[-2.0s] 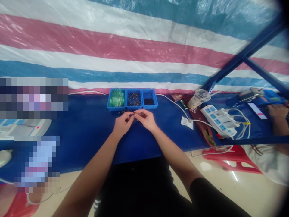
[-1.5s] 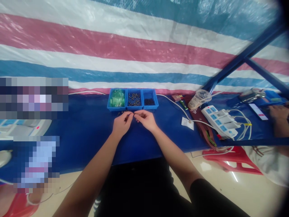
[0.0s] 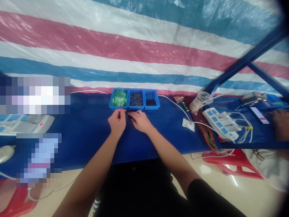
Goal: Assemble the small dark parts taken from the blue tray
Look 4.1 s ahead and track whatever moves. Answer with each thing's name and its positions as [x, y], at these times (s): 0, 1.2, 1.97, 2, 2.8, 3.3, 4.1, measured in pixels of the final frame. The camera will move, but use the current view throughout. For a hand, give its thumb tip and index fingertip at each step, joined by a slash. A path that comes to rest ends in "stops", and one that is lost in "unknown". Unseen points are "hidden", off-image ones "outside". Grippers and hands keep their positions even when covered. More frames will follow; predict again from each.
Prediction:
small dark parts: [127, 113] [127, 113] [136, 114] stops
left hand: [123, 111]/[125, 111] [123, 111]/[125, 111] [134, 118]/[135, 115] [135, 118]/[135, 115] [133, 117]/[133, 114] stops
right hand: [132, 120]/[128, 113] [130, 121]/[127, 117] [136, 115]/[136, 111] stops

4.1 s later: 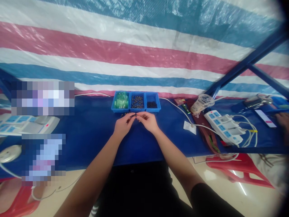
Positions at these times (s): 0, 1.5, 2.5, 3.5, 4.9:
small dark parts: [136, 115] [136, 116] [136, 116] [135, 116] [126, 116]
left hand: [134, 118]/[134, 115] [134, 118]/[134, 115] [134, 118]/[135, 116] [134, 119]/[136, 116] [117, 115]/[118, 113]

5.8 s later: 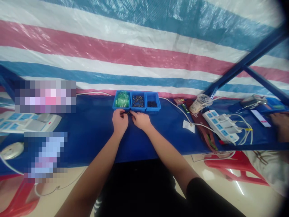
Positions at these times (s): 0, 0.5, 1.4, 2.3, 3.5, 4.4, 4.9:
small dark parts: [129, 113] [130, 113] [137, 114] [141, 116] [139, 115] stops
left hand: [124, 114]/[125, 111] [126, 115]/[126, 112] [134, 118]/[134, 112] [139, 120]/[142, 113] [137, 117]/[139, 115] stops
right hand: [133, 117]/[131, 111] [135, 116]/[133, 112] [142, 114]/[142, 112] [142, 116]/[142, 115] stops

